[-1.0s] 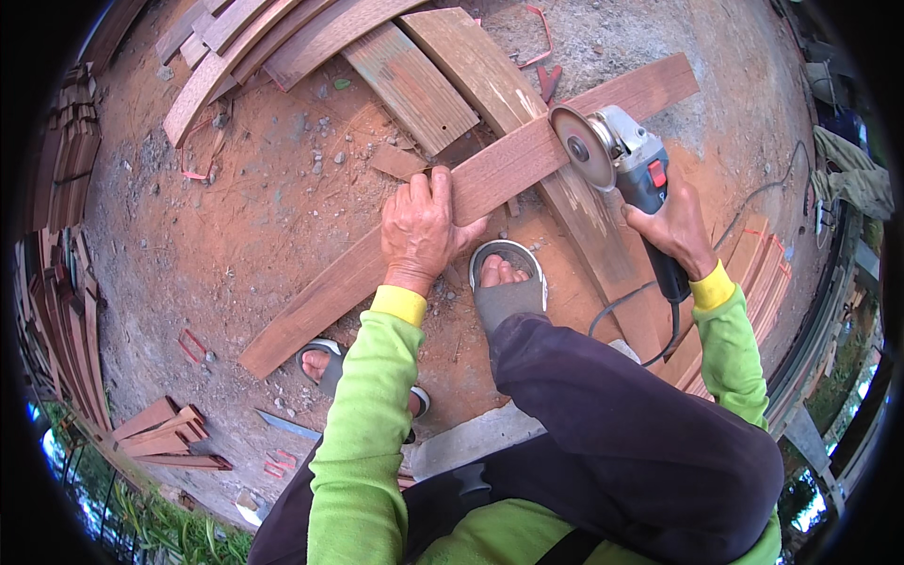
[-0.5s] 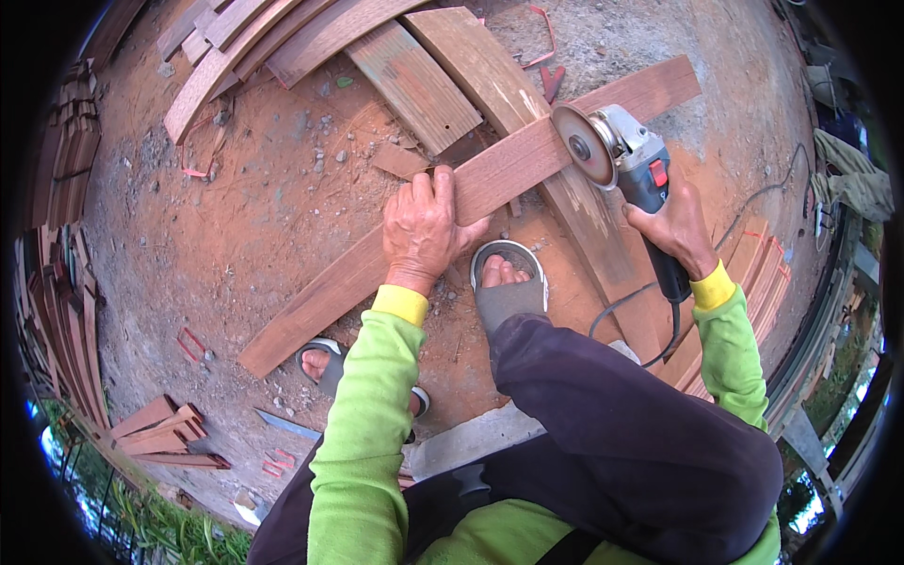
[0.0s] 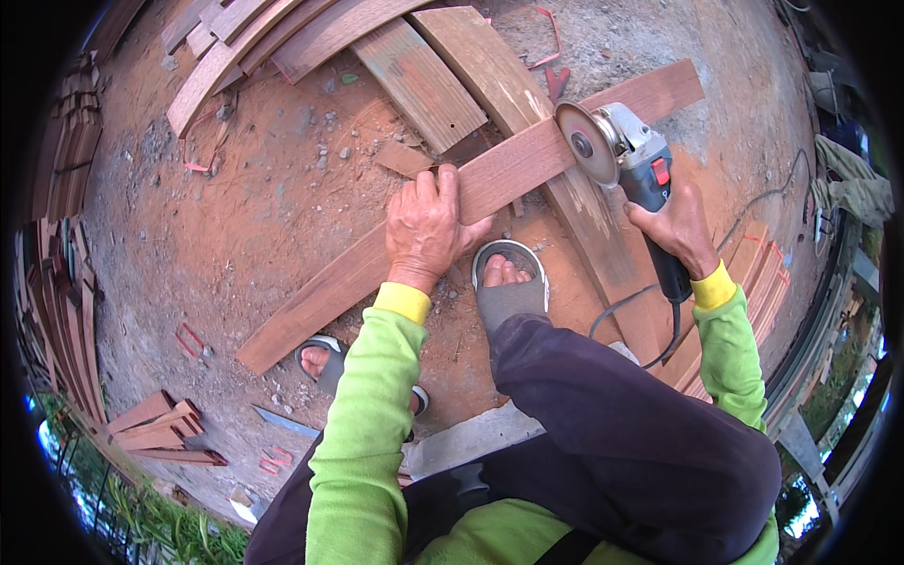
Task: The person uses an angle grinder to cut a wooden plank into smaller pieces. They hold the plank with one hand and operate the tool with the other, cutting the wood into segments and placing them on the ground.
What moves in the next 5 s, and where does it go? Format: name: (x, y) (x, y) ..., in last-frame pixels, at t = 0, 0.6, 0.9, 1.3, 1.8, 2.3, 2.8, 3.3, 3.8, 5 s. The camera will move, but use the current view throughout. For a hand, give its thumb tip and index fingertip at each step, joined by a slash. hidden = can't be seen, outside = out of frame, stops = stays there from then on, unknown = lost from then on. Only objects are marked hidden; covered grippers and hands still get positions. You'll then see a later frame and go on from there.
angle grinder: (643, 169) (641, 167) (640, 164) (638, 161) (637, 163) (650, 169) (688, 201) (690, 207) (684, 212) (696, 216)
long reddish wooden plank: (403, 236) (403, 235) (402, 236) (402, 235) (401, 235) (400, 233) (400, 241) (392, 239) (382, 244) outside
short reddish wooden plank: (640, 99) (639, 97) (619, 95) stops
left hand: (478, 223)/(449, 170) (479, 224)/(448, 171) (480, 224)/(449, 170) (480, 223)/(449, 171) (480, 224)/(450, 171) (471, 219)/(441, 173) (453, 241)/(430, 200) (422, 256)/(402, 198) (355, 305)/(326, 255) (355, 41)/outside
right hand: (634, 203)/(651, 168) (633, 199)/(649, 164) (632, 198)/(651, 164) (630, 194)/(651, 165) (631, 195)/(649, 164) (637, 200)/(659, 174) (669, 213)/(688, 200) (672, 219)/(689, 205) (670, 220)/(688, 208) (680, 224)/(696, 214)

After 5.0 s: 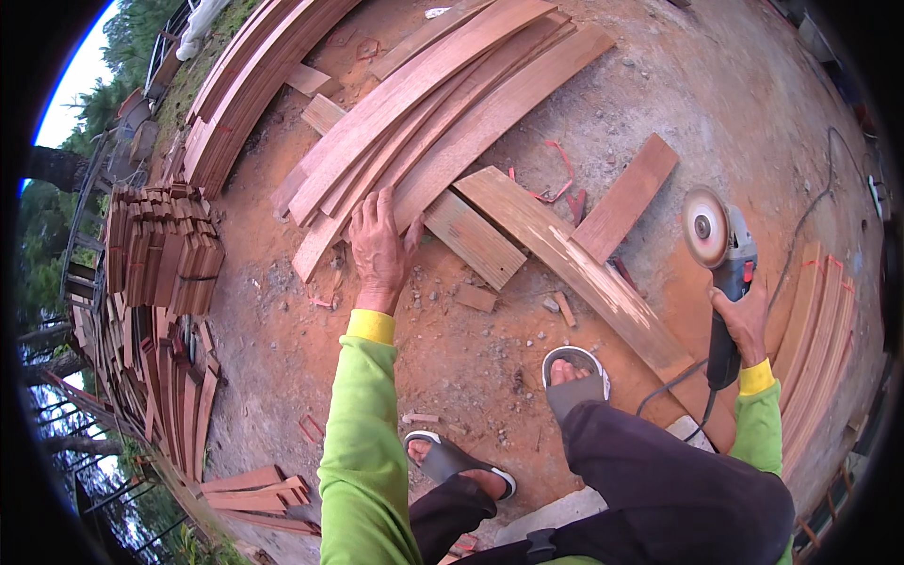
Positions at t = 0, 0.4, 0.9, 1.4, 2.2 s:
angle grinder: (730, 275) (737, 273) (731, 274) (709, 238) (680, 177)
short reddish wooden plank: (626, 199) (626, 199) (537, 237) (314, 468) outside
left hand: (422, 214)/(393, 184) (577, 250)/(550, 213) (533, 282)/(512, 221) (350, 491)/(301, 470) outside
right hand: (716, 290)/(732, 272) (722, 285)/(739, 270) (717, 284)/(730, 266) (692, 256)/(702, 237) (662, 214)/(679, 187)

